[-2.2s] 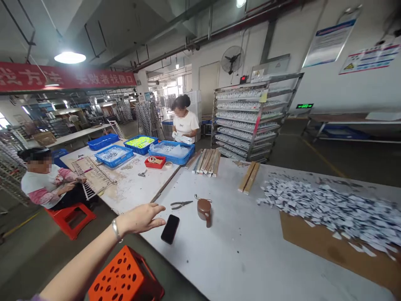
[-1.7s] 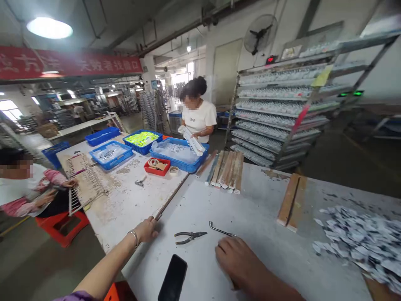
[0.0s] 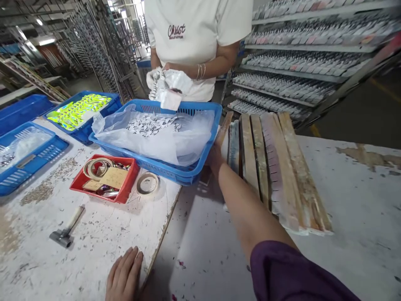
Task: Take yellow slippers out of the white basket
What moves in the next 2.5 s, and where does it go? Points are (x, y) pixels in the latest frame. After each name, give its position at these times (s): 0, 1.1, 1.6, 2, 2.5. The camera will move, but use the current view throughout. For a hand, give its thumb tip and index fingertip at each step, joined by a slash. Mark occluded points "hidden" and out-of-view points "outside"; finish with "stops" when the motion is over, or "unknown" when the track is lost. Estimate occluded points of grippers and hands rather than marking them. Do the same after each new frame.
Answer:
left hand: (141, 280)/(140, 255) outside/(167, 272) unknown

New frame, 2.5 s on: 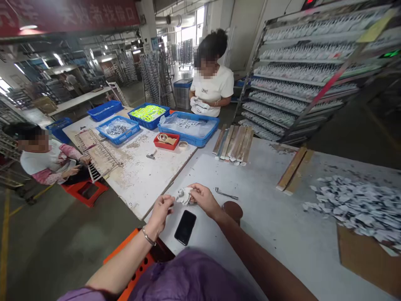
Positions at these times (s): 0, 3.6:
white work glove: (184, 196) outside
left hand: (176, 198)/(174, 198) outside
right hand: (192, 192)/(187, 190) (232, 252)/(198, 254)

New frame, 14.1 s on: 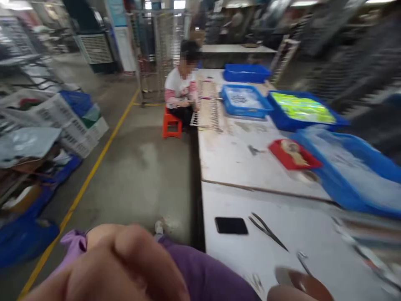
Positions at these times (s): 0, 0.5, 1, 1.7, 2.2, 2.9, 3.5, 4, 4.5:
red-framed eyeglasses: hidden (82, 124) (107, 143) (82, 118) (72, 100) (66, 96) hidden hidden hidden
beige cloth bag: hidden hidden (45, 120) (45, 120) (45, 120) (54, 124) (49, 123) (54, 129) (48, 125)

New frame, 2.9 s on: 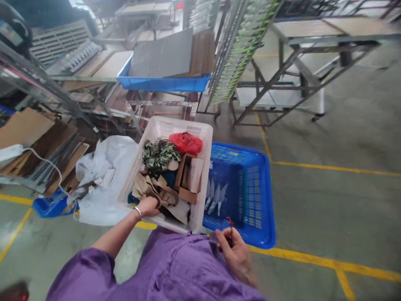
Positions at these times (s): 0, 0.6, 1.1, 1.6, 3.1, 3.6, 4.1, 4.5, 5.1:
red-framed eyeglasses: (229, 231) hidden hidden hidden (168, 208) (173, 203) (179, 192) (165, 196) (145, 201)
yellow patterned glasses case: hidden hidden hidden hidden (154, 223) (165, 211) (166, 213) (156, 202) (156, 199)
beige cloth bag: (157, 191) (151, 189) (153, 189) (148, 189) (155, 187) stops
left hand: (158, 211)/(154, 209) (137, 191)/(140, 185) (125, 187)/(134, 180) (124, 183)/(129, 186) unknown
right hand: (219, 229)/(223, 238) (158, 199)/(160, 199) (149, 197)/(157, 192) unknown

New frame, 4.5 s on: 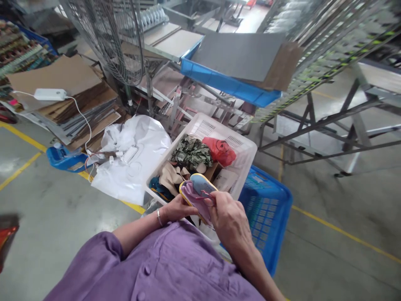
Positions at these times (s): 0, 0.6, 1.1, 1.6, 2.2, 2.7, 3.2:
red-framed eyeglasses: (210, 194) (187, 191) hidden hidden hidden hidden hidden
yellow patterned glasses case: (199, 196) (199, 193) (195, 200) (214, 210) (194, 190) hidden hidden
left hand: (200, 213)/(206, 205) (196, 214)/(201, 209) (193, 211)/(200, 202) (188, 208)/(186, 198) (174, 179)/(176, 176) (176, 183)/(179, 175) (184, 197)/(187, 186)
right hand: (206, 200)/(209, 200) (195, 202)/(191, 193) (210, 200)/(205, 190) (215, 214)/(218, 212) (198, 193)/(202, 190) (178, 185)/(183, 176) (185, 185)/(187, 181)

